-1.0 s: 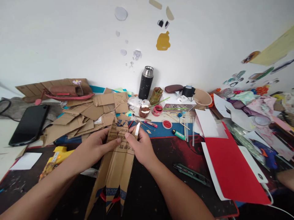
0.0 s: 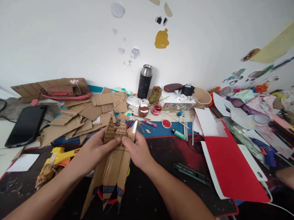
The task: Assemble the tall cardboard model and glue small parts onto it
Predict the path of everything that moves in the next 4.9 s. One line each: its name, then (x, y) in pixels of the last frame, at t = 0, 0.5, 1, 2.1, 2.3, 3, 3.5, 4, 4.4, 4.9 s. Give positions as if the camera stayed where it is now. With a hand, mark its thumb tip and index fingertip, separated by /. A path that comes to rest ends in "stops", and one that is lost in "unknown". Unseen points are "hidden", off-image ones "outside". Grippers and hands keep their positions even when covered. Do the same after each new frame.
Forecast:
left hand: (127, 139)/(124, 133) (122, 135)/(120, 127) (123, 136)/(121, 131) (123, 136)/(122, 132) (122, 135)/(122, 131) (123, 136)/(122, 129) (124, 137)/(124, 130) stops

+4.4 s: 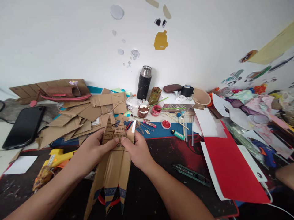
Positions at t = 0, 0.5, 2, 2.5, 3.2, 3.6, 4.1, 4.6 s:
brown cardboard cutout with pointed ends: (113, 167) (112, 169) (115, 167) (116, 165) (116, 164) (116, 164) (115, 165) (120, 153)
right hand: (119, 137)/(118, 133) (117, 140)/(117, 134) (119, 140)/(117, 132) (121, 137)/(119, 130) (121, 136)/(120, 129) (121, 138)/(120, 131) (120, 138)/(120, 130) (131, 128)/(130, 125)

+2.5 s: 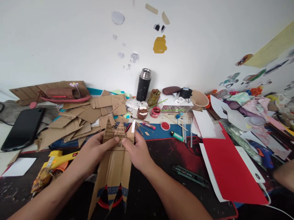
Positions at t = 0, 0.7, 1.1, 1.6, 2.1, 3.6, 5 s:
brown cardboard cutout with pointed ends: (116, 167) (116, 165) (115, 166) (114, 166) (120, 155) (122, 125) (88, 157)
left hand: (124, 138)/(122, 136) (124, 138)/(122, 134) (124, 142)/(121, 134) (124, 140)/(120, 135) (124, 140)/(122, 134) (103, 120)/(98, 124) (70, 144)/(62, 146)
right hand: (121, 139)/(119, 131) (121, 138)/(120, 131) (120, 139)/(120, 132) (120, 139)/(119, 132) (130, 130)/(130, 126) (117, 138)/(112, 151) (100, 159)/(107, 150)

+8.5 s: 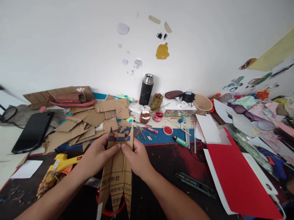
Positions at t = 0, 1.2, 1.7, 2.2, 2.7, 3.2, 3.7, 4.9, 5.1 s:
brown cardboard cutout with pointed ends: (118, 164) (117, 164) (115, 166) (117, 166) (117, 165) (116, 167) (116, 169) (117, 172) (115, 174)
right hand: (119, 145)/(117, 137) (120, 145)/(117, 137) (119, 144)/(118, 137) (121, 144)/(120, 140) (121, 144)/(120, 140) (119, 146)/(121, 145) (120, 145)/(121, 146) (122, 142)/(125, 145) (122, 142)/(126, 145)

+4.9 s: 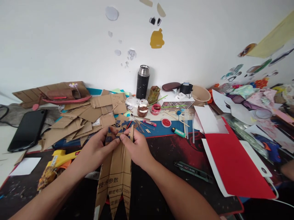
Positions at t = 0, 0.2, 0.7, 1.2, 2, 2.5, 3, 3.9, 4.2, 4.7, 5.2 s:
brown cardboard cutout with pointed ends: (116, 164) (114, 166) (115, 167) (115, 166) (115, 164) (114, 162) (117, 162) (117, 156) stops
left hand: (124, 136)/(119, 136) (123, 137)/(118, 136) (125, 138)/(120, 136) (124, 140)/(123, 136) (121, 136)/(116, 133) (122, 135)/(118, 132) (124, 137)/(122, 135) (123, 138)/(122, 131) stops
right hand: (120, 135)/(123, 138) (119, 136)/(124, 139) (119, 136)/(125, 139) (119, 135)/(126, 141) (119, 138)/(123, 139) (120, 138)/(124, 137) (120, 138)/(123, 138) (119, 136)/(119, 129) (119, 138)/(118, 129) (119, 137)/(117, 131) (118, 139)/(117, 132)

